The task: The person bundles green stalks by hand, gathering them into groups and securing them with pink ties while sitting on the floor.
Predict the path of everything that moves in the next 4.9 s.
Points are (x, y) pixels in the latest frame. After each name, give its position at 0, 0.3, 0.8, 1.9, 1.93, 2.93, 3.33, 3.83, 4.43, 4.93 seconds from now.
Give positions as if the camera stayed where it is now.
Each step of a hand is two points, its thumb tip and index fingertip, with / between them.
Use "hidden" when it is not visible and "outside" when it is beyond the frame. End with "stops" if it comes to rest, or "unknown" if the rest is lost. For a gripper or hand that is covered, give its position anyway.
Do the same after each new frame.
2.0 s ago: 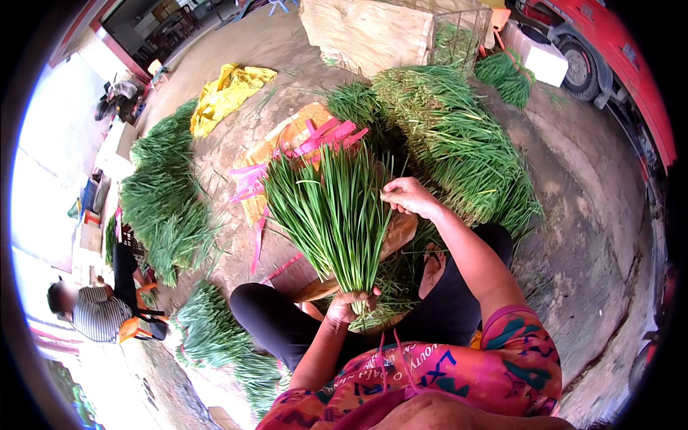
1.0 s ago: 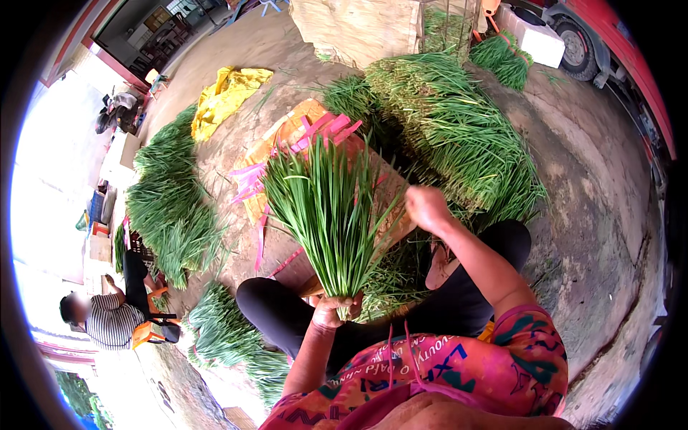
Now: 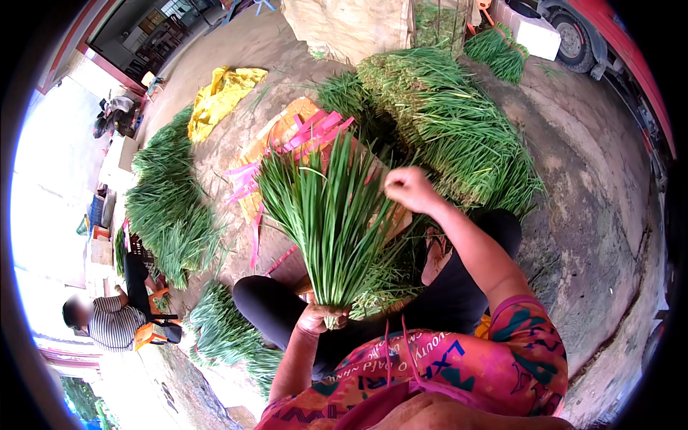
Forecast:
fanned bunch of green stalks: (333, 230) (309, 229) (315, 238) (313, 235) (313, 234) (311, 242) (317, 245) (351, 248) (357, 238) (314, 207)
left hand: (339, 311)/(347, 302) (321, 315)/(327, 300) (322, 327)/(328, 313) (324, 319)/(328, 302) (324, 319)/(328, 301) (305, 335)/(317, 321) (320, 331)/(326, 314) (344, 322)/(342, 312) (339, 311)/(340, 280) (272, 279)/(266, 243)
right hand: (386, 189)/(389, 192) (447, 150)/(451, 164) (371, 203)/(377, 192) (390, 193)/(393, 197) (392, 191)/(396, 194) (390, 192)/(392, 189) (395, 190)/(397, 189) (393, 180)/(387, 169) (383, 191)/(383, 189) (432, 182)/(435, 190)

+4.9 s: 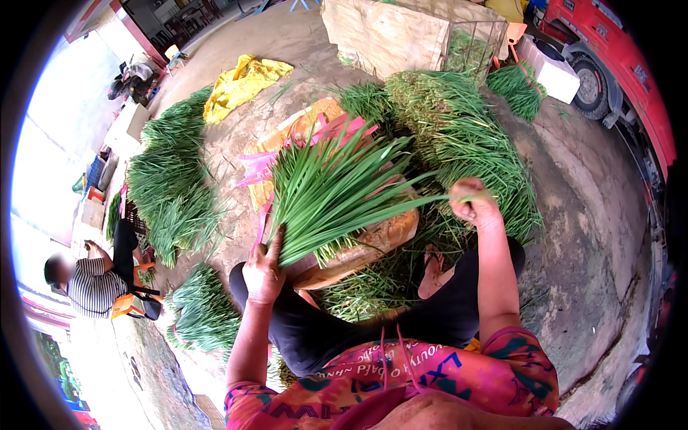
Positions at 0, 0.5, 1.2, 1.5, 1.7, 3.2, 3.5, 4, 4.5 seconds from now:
fanned bunch of green stalks: (333, 201) (327, 225) (328, 226) (330, 228) (332, 228) (333, 242) (334, 240) (312, 239) (318, 237)
left hand: (276, 265)/(280, 227) (264, 279)/(271, 247) (265, 283)/(274, 253) (265, 284)/(275, 253) (266, 284)/(275, 253) (263, 284)/(275, 259) (266, 284)/(278, 259) (246, 286)/(255, 261) (246, 282)/(254, 258)
right hand: (453, 196)/(454, 204) (409, 190)/(411, 188) (399, 199)/(400, 202) (394, 205)/(397, 203) (394, 211)/(395, 205) (388, 224)/(389, 216) (389, 224)/(392, 219) (441, 190)/(439, 194) (392, 220)/(401, 220)

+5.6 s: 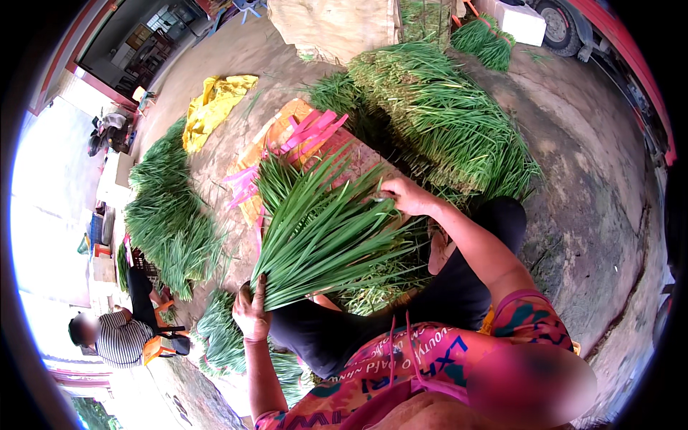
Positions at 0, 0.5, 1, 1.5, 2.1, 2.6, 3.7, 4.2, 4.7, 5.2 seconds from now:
fanned bunch of green stalks: (316, 240) (298, 235) (302, 233) (309, 231) (301, 228) (307, 227) (329, 232) (313, 231) (327, 233) (327, 234)
left hand: (259, 298)/(261, 274) (248, 300)/(243, 273) (251, 297)/(246, 270) (256, 295)/(257, 264) (244, 295)/(241, 266) (251, 292)/(248, 265) (270, 299)/(263, 269) (333, 301)/(342, 298) (356, 297)/(364, 289) (364, 294)/(369, 287)
right hand: (386, 198)/(385, 196) (403, 211)/(407, 212) (385, 222)/(385, 217) (377, 212)/(384, 216) (389, 232)/(389, 218) (400, 196)/(402, 200) (418, 179)/(419, 182) (429, 193)/(434, 190) (419, 192)/(428, 191) (341, 246)/(345, 241)

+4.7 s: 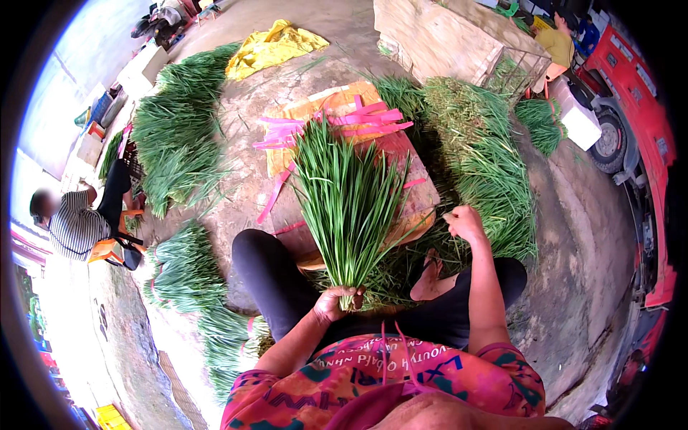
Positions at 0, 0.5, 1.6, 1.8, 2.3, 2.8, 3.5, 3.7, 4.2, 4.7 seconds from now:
fanned bunch of green stalks: (350, 218) (350, 219) (351, 225) (353, 223) (348, 219) (334, 232) (344, 234) stops
left hand: (351, 290)/(360, 286) (359, 290)/(365, 286) (354, 296)/(359, 295) (351, 296)/(356, 296) (336, 305)/(344, 308) (315, 322)/(325, 321) (317, 325)/(326, 324) (318, 325)/(327, 324) stops
right hand: (445, 222)/(452, 224) (358, 236)/(364, 233) (420, 200)/(431, 207) (434, 250)/(439, 251) (413, 169)/(412, 170) (420, 168)/(412, 171) (426, 184)/(415, 180) (422, 187)/(416, 181) (422, 192)/(415, 187) (423, 194)/(418, 187)

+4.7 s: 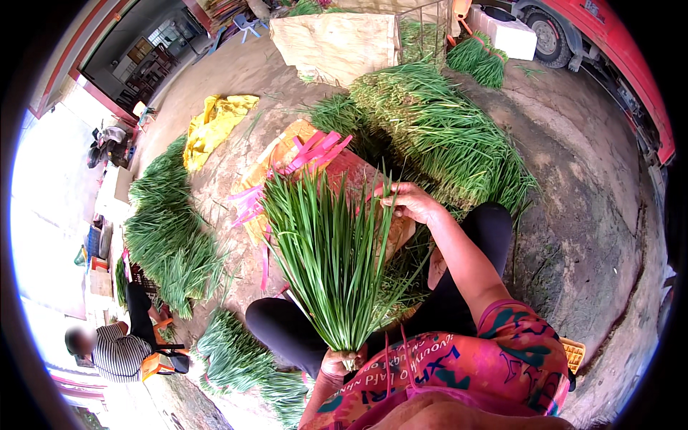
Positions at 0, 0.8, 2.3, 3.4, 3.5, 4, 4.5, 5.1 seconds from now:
fanned bunch of green stalks: (335, 267) (330, 265) (333, 268) (336, 262) (339, 262) (335, 264) (323, 262) (360, 236)
left hand: (350, 356)/(359, 347) (346, 351)/(352, 335) (344, 356)/(353, 343) (351, 351)/(359, 337) (351, 350)/(361, 338) (357, 335)/(362, 327) (345, 344)/(352, 332) (374, 324)/(373, 310)
right hand: (383, 199)/(377, 194) (418, 164)/(421, 169) (387, 233)/(384, 227) (397, 214)/(399, 208) (394, 231)/(393, 223) (397, 220)/(399, 222) (433, 224)/(426, 203) (402, 180)/(401, 180)

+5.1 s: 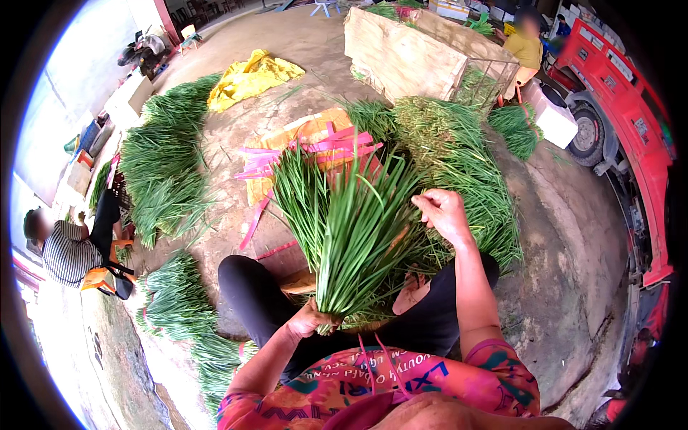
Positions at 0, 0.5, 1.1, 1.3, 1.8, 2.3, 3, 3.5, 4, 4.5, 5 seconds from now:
fanned bunch of green stalks: (357, 236) (421, 207) (330, 145) (320, 196) (328, 206) stops
handful of green stalks: hidden hidden hidden hidden (496, 245) (496, 245) (496, 245) (496, 245) (501, 236) (507, 246) (512, 166)
left hand: (338, 323)/(342, 310) (391, 286)/(386, 246) (354, 234)/(317, 196) (325, 239)/(298, 210) (346, 297)/(348, 288) (354, 306)/(355, 301) (369, 292)/(373, 288) (364, 295)/(369, 291) (356, 302)/(361, 295) (366, 293)/(368, 289) (471, 219)/(454, 209)
right hand: (419, 202)/(418, 202) (394, 301)/(385, 285) (337, 202)/(353, 180) (320, 215)/(345, 183) (467, 261)/(469, 263) (435, 281)/(435, 280) (506, 285)/(501, 288) (465, 299)/(479, 311) (449, 283)/(475, 286) (484, 294)/(481, 294) (508, 237)/(510, 216)

